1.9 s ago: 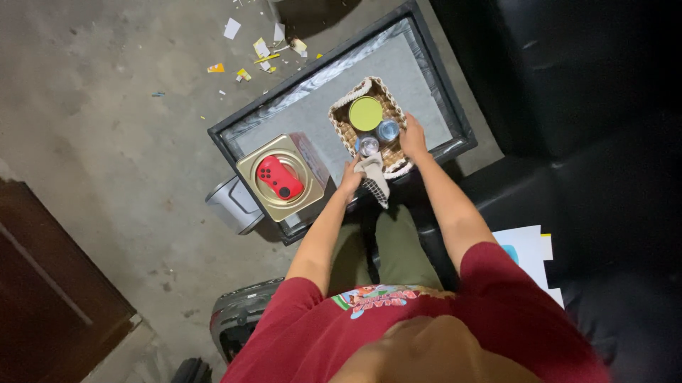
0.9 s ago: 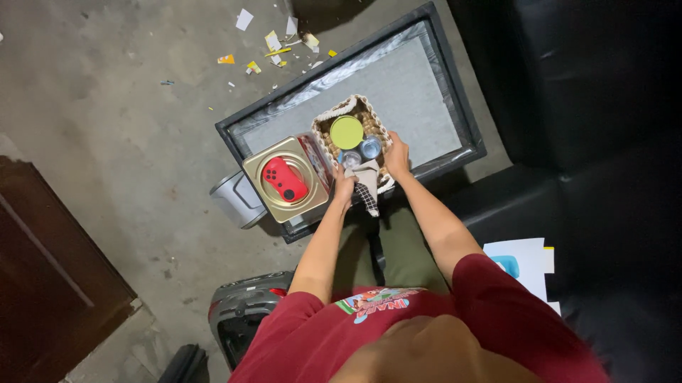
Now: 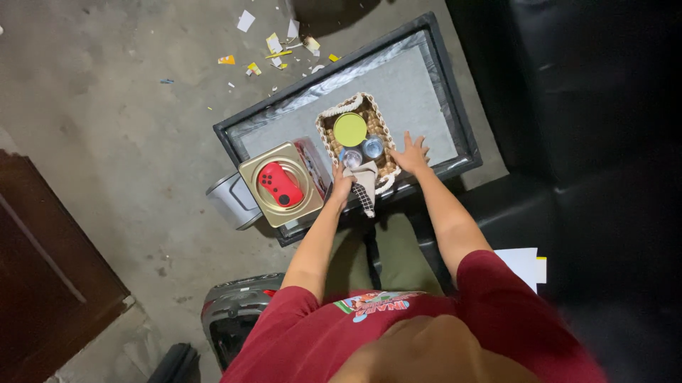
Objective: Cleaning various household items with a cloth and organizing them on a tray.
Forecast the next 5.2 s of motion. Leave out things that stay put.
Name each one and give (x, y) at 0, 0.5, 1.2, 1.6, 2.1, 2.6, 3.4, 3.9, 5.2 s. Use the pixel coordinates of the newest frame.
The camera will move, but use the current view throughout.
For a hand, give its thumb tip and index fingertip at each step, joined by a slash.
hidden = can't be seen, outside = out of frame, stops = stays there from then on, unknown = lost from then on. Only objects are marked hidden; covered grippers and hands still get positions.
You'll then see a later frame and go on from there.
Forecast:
gray and black checkered cloth: (364, 185) (366, 183) (364, 185) (362, 185) (373, 186) (372, 186) (333, 246) (279, 223) (287, 231)
gold biscuit tin with red controller: (281, 185) (281, 185) (281, 185) (281, 185) (281, 185) (281, 185) (281, 185) (276, 178) (297, 172)
left hand: (356, 175)/(341, 156) (358, 175)/(341, 156) (356, 177)/(341, 157) (355, 178)/(342, 159) (365, 180)/(352, 157) (365, 179)/(352, 155) (320, 241)/(316, 213) (265, 215)/(254, 192) (274, 223)/(261, 209)
right hand: (387, 151)/(408, 128) (388, 149)/(408, 130) (385, 149)/(392, 129) (392, 147)/(389, 129) (406, 146)/(401, 129) (402, 145)/(400, 127) (329, 174)/(331, 158) (300, 189)/(298, 169) (336, 176)/(337, 163)

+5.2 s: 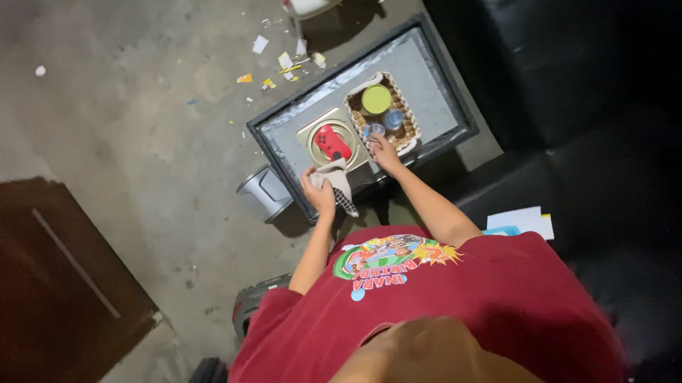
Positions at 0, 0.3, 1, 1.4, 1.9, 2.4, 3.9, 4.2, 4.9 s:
gray and black checkered cloth: (336, 184) (374, 175) (504, 201) (495, 199) (483, 215) (467, 203) (464, 188) (485, 204) (502, 230)
blue Doraemon pencil case: (503, 231) (503, 231) (503, 231) (503, 231) (498, 249) (525, 238) (429, 94) stops
white rectangular paper sheet: (517, 220) (517, 220) (517, 220) (517, 220) (517, 220) (517, 220) (517, 220) (517, 220) (520, 240)
white paper with square cutout: (547, 227) (547, 227) (547, 227) (547, 227) (547, 227) (547, 227) (547, 227) (547, 227) (560, 285)
left hand: (324, 178)/(313, 167) (365, 164)/(364, 154) (501, 197)/(503, 187) (492, 189)/(500, 187) (483, 206)/(487, 204) (464, 196)/(468, 192) (460, 181)/(464, 177) (484, 196)/(490, 193) (501, 224)/(507, 222)
right hand: (368, 144)/(367, 134) (408, 159)/(404, 151) (497, 210)/(514, 198) (494, 226)/(491, 224) (478, 243)/(479, 243) (505, 245)/(510, 246) (466, 218)/(470, 218) (490, 248)/(493, 252) (520, 268)/(529, 270)

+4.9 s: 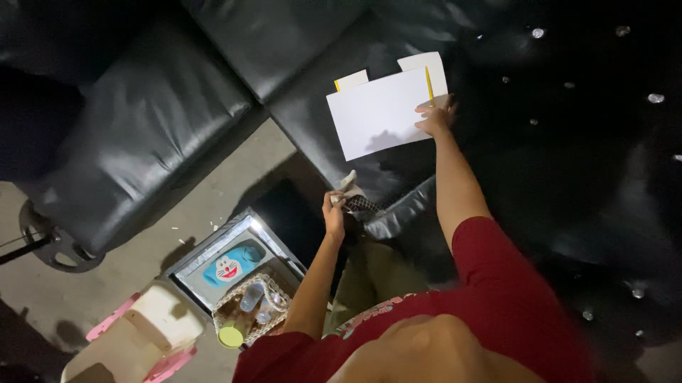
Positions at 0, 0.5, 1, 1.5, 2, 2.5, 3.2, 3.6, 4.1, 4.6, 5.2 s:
gray and black checkered cloth: (353, 196) (365, 206) (333, 285) (290, 380) outside outside outside outside outside outside outside
white rectangular paper sheet: (383, 113) (375, 130) (304, 218) (222, 351) outside outside outside outside outside outside outside
white paper with square cutout: (433, 77) (434, 120) (373, 230) (259, 345) (146, 354) outside outside outside outside outside outside
left hand: (345, 200)/(341, 193) (351, 204)/(351, 198) (290, 259)/(303, 238) (242, 364)/(245, 337) outside outside outside outside outside outside outside
right hand: (414, 125)/(418, 108) (410, 145)/(441, 130) (356, 252)/(353, 238) (293, 337)/(286, 323) (225, 332)/(210, 303) outside outside/(222, 370) outside outside outside/(199, 382) (202, 376)/(205, 362)

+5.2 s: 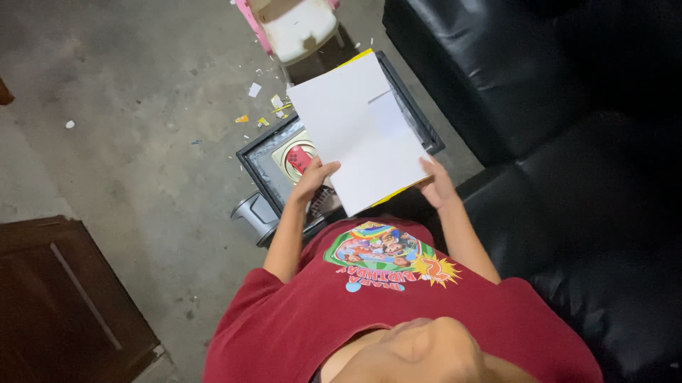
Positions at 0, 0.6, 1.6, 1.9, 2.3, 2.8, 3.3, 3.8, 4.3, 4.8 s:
gray and black checkered cloth: (322, 199) (322, 217) (367, 197) (361, 200) (363, 190) (358, 187) (384, 186) (370, 176) (376, 142) (376, 141)
blue Doraemon pencil case: hidden hidden (392, 133) (387, 130) (401, 64) (398, 92) (421, 103) (405, 101) (394, 103) (391, 95)
white rectangular paper sheet: (391, 117) (387, 149) (341, 110) (338, 110) (369, 98) (376, 112) (404, 116) (392, 112) (384, 115) (384, 115)
white paper with square cutout: (357, 133) (366, 151) (333, 137) (332, 139) (356, 124) (374, 115) (402, 118) (390, 114) (382, 116) (382, 116)
left hand: (338, 164)/(343, 158) (346, 184)/(350, 176) (354, 159)/(349, 156) (351, 161)/(348, 159) (363, 155)/(357, 149) (371, 154)/(368, 146) (385, 148)/(373, 148) (359, 155)/(353, 154) (365, 129)/(358, 126) (365, 127)/(359, 124)
right hand: (421, 158)/(409, 149) (395, 172)/(395, 152) (398, 138)/(397, 144) (395, 140)/(397, 138) (411, 94)/(410, 83) (413, 114)/(408, 98) (426, 120)/(423, 96) (411, 114)/(409, 93) (403, 117)/(409, 86) (400, 117)/(395, 88)

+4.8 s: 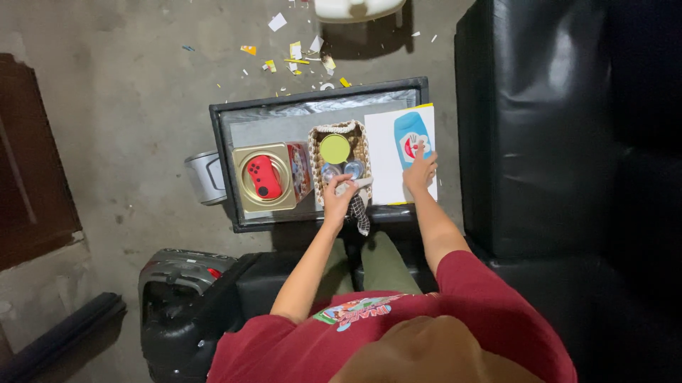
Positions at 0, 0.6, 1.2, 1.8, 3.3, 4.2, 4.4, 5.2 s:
gray and black checkered cloth: (359, 206) (358, 210) (339, 233) (245, 252) (96, 260) outside outside (18, 241)
left hand: (356, 184)/(352, 176) (354, 190)/(351, 181) (331, 217)/(326, 202) (249, 264)/(232, 252) (114, 307)/(116, 299) outside outside outside/(23, 218)
right hand: (408, 173)/(420, 140) (412, 169)/(424, 142) (354, 207)/(334, 211) (249, 267)/(241, 245) (109, 232)/(105, 238) (12, 238)/(33, 207) (2, 238)/(14, 226) (7, 228)/outside

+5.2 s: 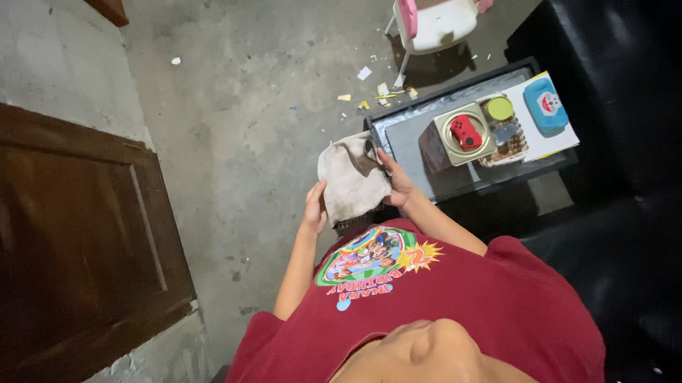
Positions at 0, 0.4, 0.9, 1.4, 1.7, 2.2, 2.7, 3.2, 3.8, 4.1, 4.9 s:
gray and black checkered cloth: (353, 181) (347, 169) (239, 144) (227, 133) (241, 99) (322, 15) outside outside outside outside outside
left hand: (324, 180)/(334, 175) (326, 157)/(329, 148) (228, 133)/(234, 125) (207, 118)/(214, 117) (214, 86)/(219, 86) outside outside outside outside outside outside
right hand: (377, 150)/(354, 157) (362, 165)/(353, 157) (273, 124)/(241, 122) (239, 130)/(234, 126) (249, 93)/(246, 91) (330, 12)/(328, 13) outside outside outside outside outside

